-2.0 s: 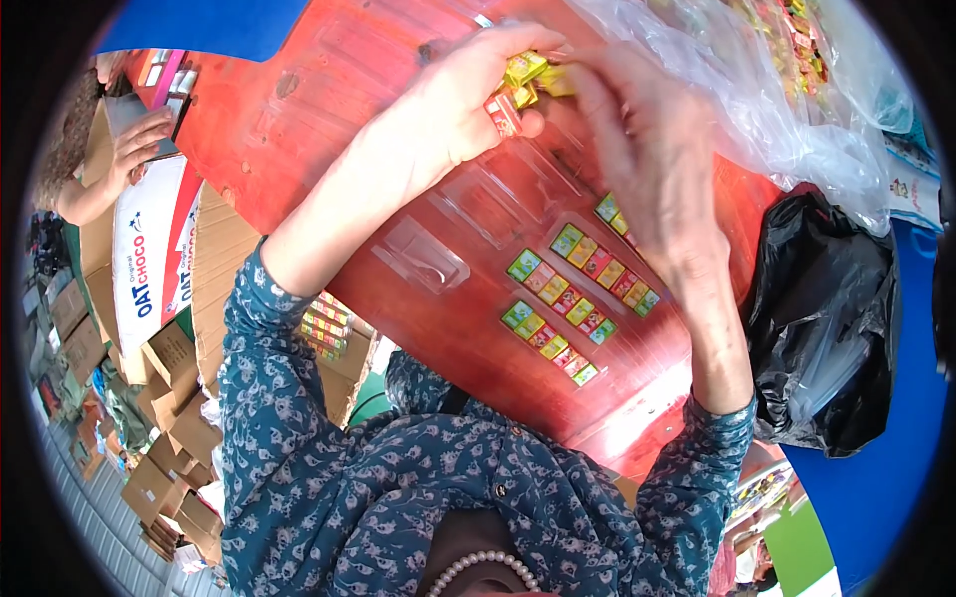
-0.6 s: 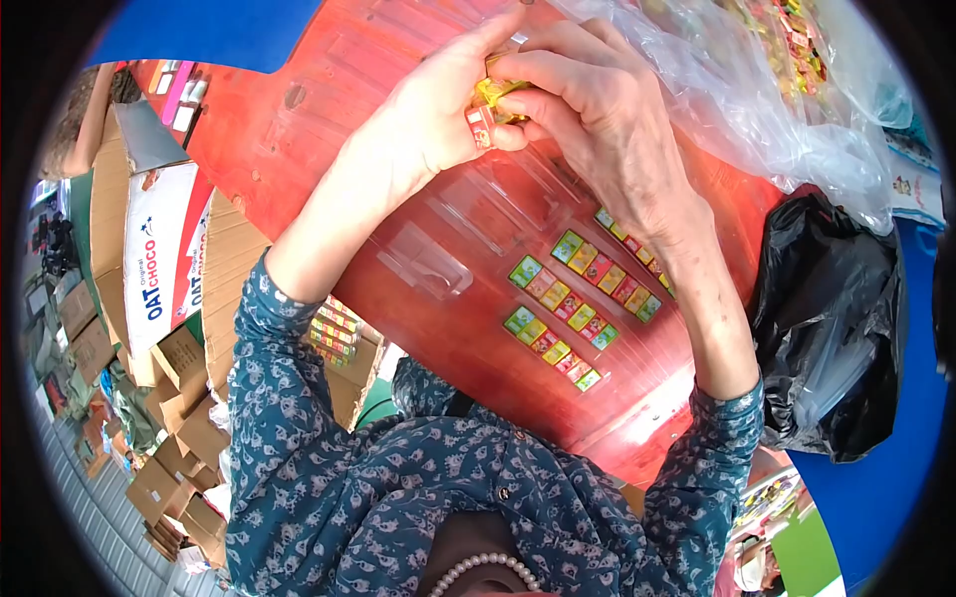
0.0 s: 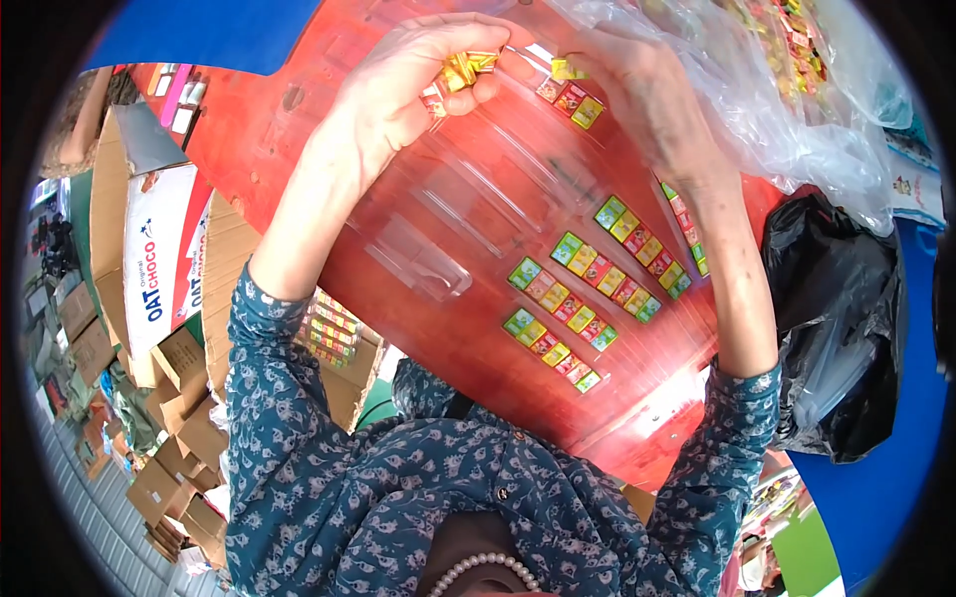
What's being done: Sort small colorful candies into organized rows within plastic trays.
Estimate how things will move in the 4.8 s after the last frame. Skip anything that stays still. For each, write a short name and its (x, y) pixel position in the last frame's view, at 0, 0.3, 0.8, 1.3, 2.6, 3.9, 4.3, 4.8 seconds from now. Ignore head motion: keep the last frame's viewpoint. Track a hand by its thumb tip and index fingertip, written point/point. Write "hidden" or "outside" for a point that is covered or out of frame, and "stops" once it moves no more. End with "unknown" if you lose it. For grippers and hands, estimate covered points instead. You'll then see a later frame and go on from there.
handful of colorful wrapped candies: (460, 75) (457, 68) (470, 76) (465, 79) outside hidden outside outside
yellow wrapped candy: (565, 69) (539, 68) (544, 65) (537, 69) hidden hidden hidden hidden
left hand: (499, 26)/(521, 33) (486, 19)/(510, 35) (488, 24)/(512, 41) (534, 53)/(532, 50) outside/(691, 6) outside outside unknown
right hand: (590, 56)/(572, 38) (565, 56)/(544, 39) (561, 51)/(548, 49) (555, 52)/(550, 54) outside outside outside outside

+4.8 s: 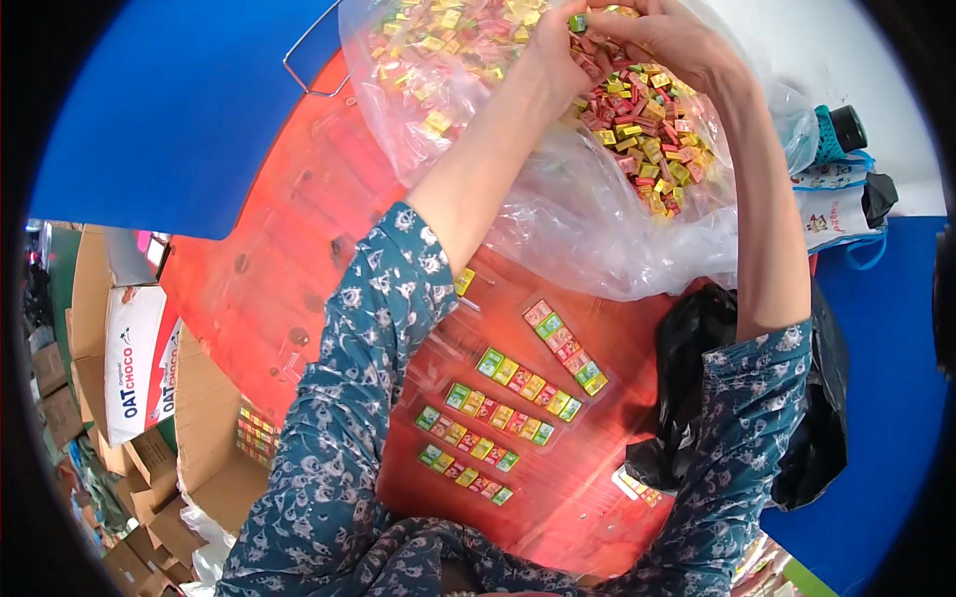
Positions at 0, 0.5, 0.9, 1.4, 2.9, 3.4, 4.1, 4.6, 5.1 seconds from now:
handful of colorful wrapped candies: (580, 27) (603, 47) (424, 120) (300, 341) (317, 350) (325, 350) (345, 356) (350, 357) (354, 357)
clear plastic candy tray: (465, 284) (465, 284) (465, 284) (465, 284) (465, 284) (465, 284) (478, 280) (477, 272) (476, 261)
green wrapped candy: hidden hidden (550, 223) (471, 298) (484, 312) (491, 309) (503, 310) (494, 303) (494, 303)
red wrapped candy: hidden hidden hidden (314, 319) (331, 329) (339, 330) (362, 333) (367, 335) (372, 336)
green wrapped candy: hidden hidden hidden (289, 329) (307, 339) (315, 340) (337, 344) (341, 345) (346, 345)
yellow wrapped candy: hidden hidden (637, 224) (516, 266) (548, 290) (554, 294) hidden hidden hidden
left hand: outside/(609, 12) (596, 17)/(620, 29) (458, 13)/(521, 29) (278, 302)/(312, 301) (297, 313)/(329, 313) (306, 314)/(338, 315) (326, 316)/(366, 315) (332, 318)/(370, 317) (337, 317)/(376, 316)
right hand: (595, 41)/(584, 27) (613, 17)/(599, 9) (594, 143)/(558, 121) (495, 272)/(486, 260) (518, 298)/(529, 281) (525, 299)/(534, 284) (543, 299)/(542, 287) (550, 303)/(536, 287) (547, 301)/(533, 282)

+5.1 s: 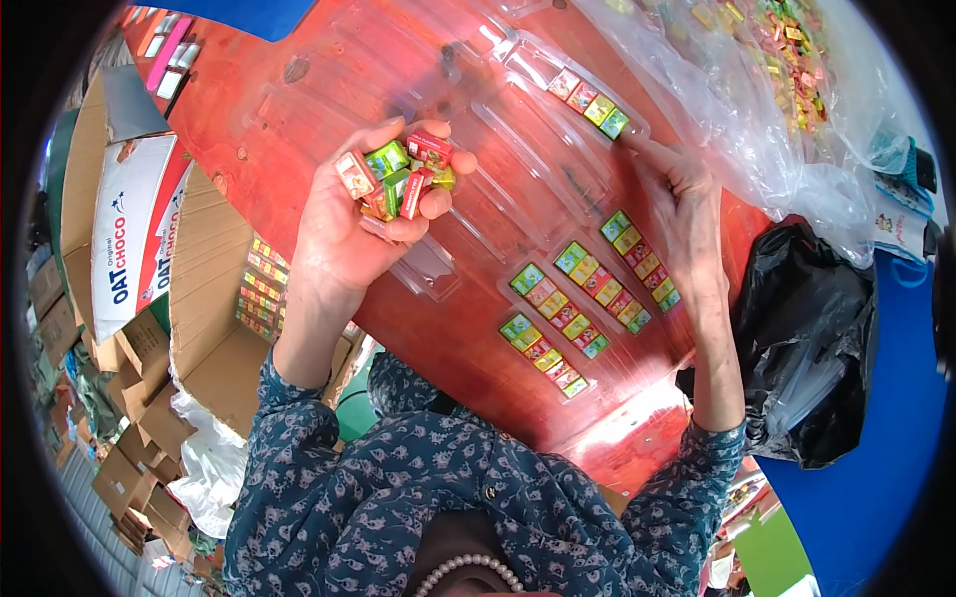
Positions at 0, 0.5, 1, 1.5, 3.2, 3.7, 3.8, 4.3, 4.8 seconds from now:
handful of colorful wrapped candies: (396, 178) (406, 177) (414, 180) (403, 176) (448, 177) (452, 170) (452, 167) (466, 175) (466, 171)
red wrapped candy: (430, 149) (437, 150) (448, 152) (436, 147) (607, 84) (582, 78) (595, 80) (523, 138) hidden
green wrapped candy: (388, 158) (399, 157) (406, 162) (393, 159) (451, 149) (456, 139) (456, 136) (471, 137) (565, 82)
yellow wrapped candy: hidden (663, 153) (592, 104) (558, 77) hidden hidden (630, 121) (632, 106) (635, 90)
left hand: (383, 118)/(444, 122) (391, 117)/(449, 125) (404, 120)/(461, 129) (388, 119)/(446, 125) (437, 111)/(502, 128) (440, 105)/(508, 119) (435, 101)/(507, 113) (441, 100)/(519, 126) (449, 100)/(522, 118)
right hand: (645, 165)/(632, 140) (677, 142)/(654, 129) (606, 87)/(602, 82) (568, 63)/(569, 55) (620, 73)/(613, 63) (600, 66)/(594, 63) (608, 63)/(589, 62) (491, 146)/(492, 127) (574, 92)/(576, 79)

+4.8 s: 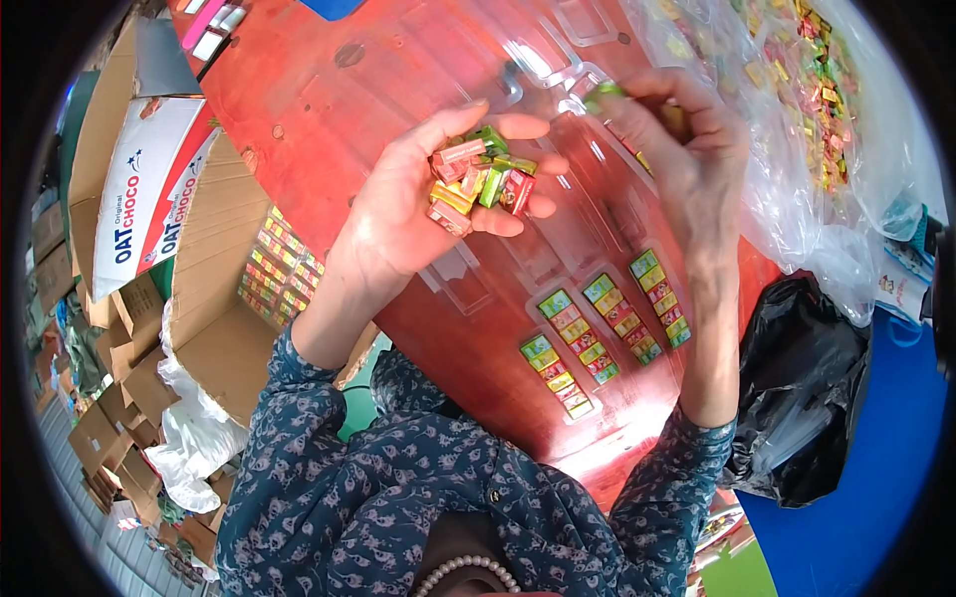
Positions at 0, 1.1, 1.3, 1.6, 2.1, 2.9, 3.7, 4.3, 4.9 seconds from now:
handful of colorful wrapped candies: (476, 179) (476, 183) (475, 183) (471, 183) (465, 184) (439, 194) (421, 246) (451, 232) (535, 72)
clear plastic candy tray: (623, 131) (623, 131) (623, 131) (623, 131) (618, 129) (646, 160) (656, 170) (656, 170) (640, 144)
red wrapped candy: hidden hidden hidden hidden hidden hidden (726, 214) (691, 228) (688, 179)
green wrapped candy: (603, 96) (611, 93) (612, 92) (615, 90) (595, 86) (622, 120) stops
yellow wrapped candy: (672, 116) hidden hidden (651, 107) hidden hidden (733, 256) (703, 273) hidden
right hand: (607, 109)/(610, 95) (620, 113)/(626, 96) (619, 109)/(624, 96) (623, 107)/(626, 81) (609, 95)/(608, 80) (617, 110)/(617, 92) (764, 213)/(728, 182) (714, 222)/(696, 209) (700, 174)/(686, 172)

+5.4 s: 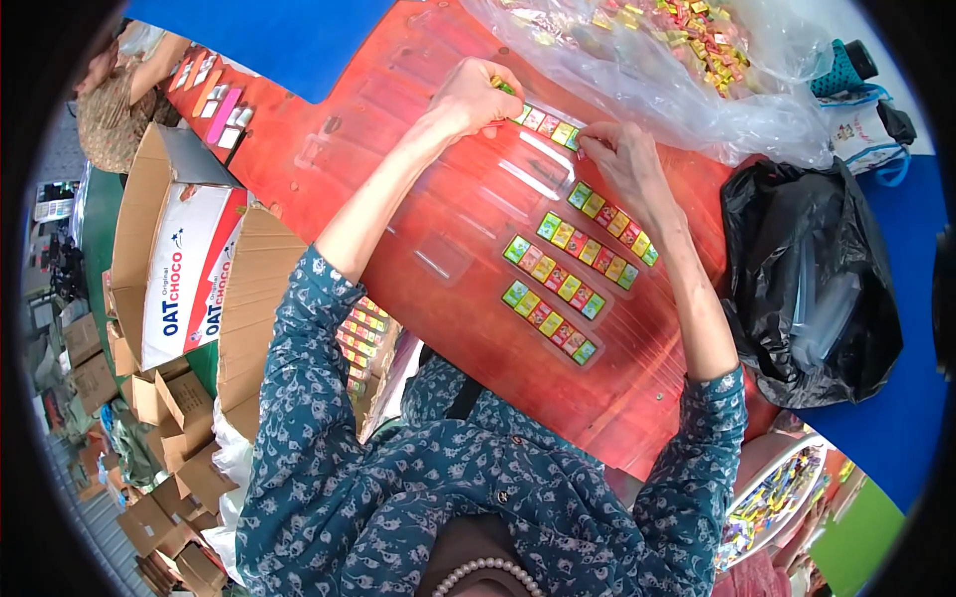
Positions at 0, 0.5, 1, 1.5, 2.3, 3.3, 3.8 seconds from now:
handful of colorful wrapped candies: (499, 88) (494, 89) (495, 91) (489, 95) (445, 116) (463, 118) (500, 123)
left hand: (516, 108)/(517, 105) (515, 106)/(513, 103) (512, 111)/(509, 108) (506, 111)/(502, 108) (473, 90)/(473, 89) (488, 87)/(493, 92) (530, 96)/(531, 99)

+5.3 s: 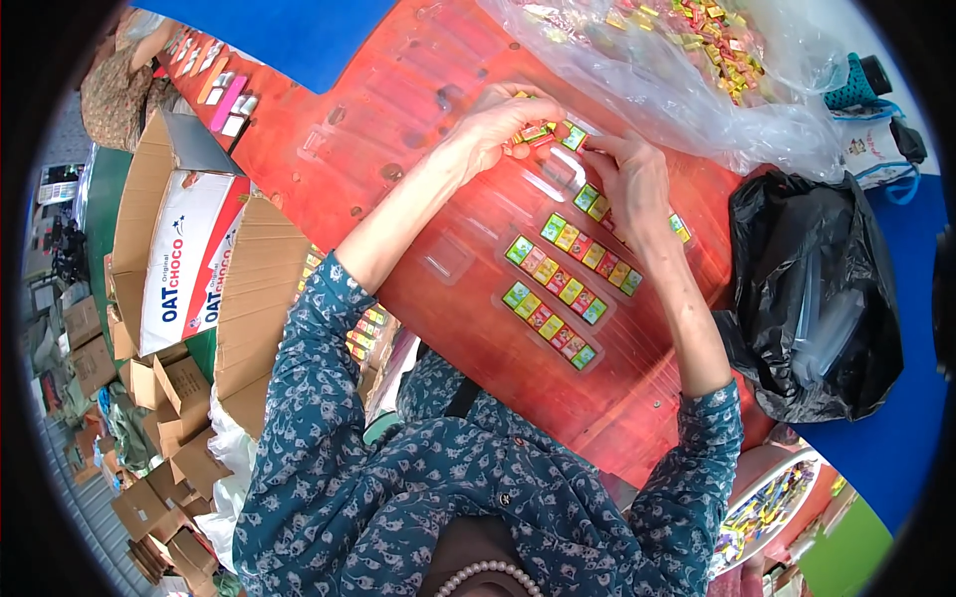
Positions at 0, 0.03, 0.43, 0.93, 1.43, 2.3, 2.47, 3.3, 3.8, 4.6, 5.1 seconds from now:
handful of colorful wrapped candies: (533, 131) (534, 130) (443, 113) (404, 170) (387, 187) (375, 200) (379, 202) (385, 200) stops
clear plastic candy tray: (562, 131) (562, 130) (542, 122) stops
yellow wrapped candy: hidden hidden (624, 173) (602, 160) (605, 158) (514, 102) (513, 104) (510, 112) stops
left hand: (560, 108)/(560, 111) (559, 106)/(560, 109) (447, 74)/(473, 87) (400, 130)/(431, 139) (378, 147)/(409, 153) (365, 160)/(395, 164) (369, 160)/(399, 164) unknown
right hand: (596, 153)/(594, 142) (598, 150)/(595, 139) (610, 143)/(595, 136) (591, 141)/(573, 122) (587, 110)/(571, 131) (521, 89)/(531, 86) (518, 93)/(529, 89) (517, 98)/(529, 98) (516, 107)/(526, 101) (523, 112)/(522, 106) (583, 130)/(584, 115)

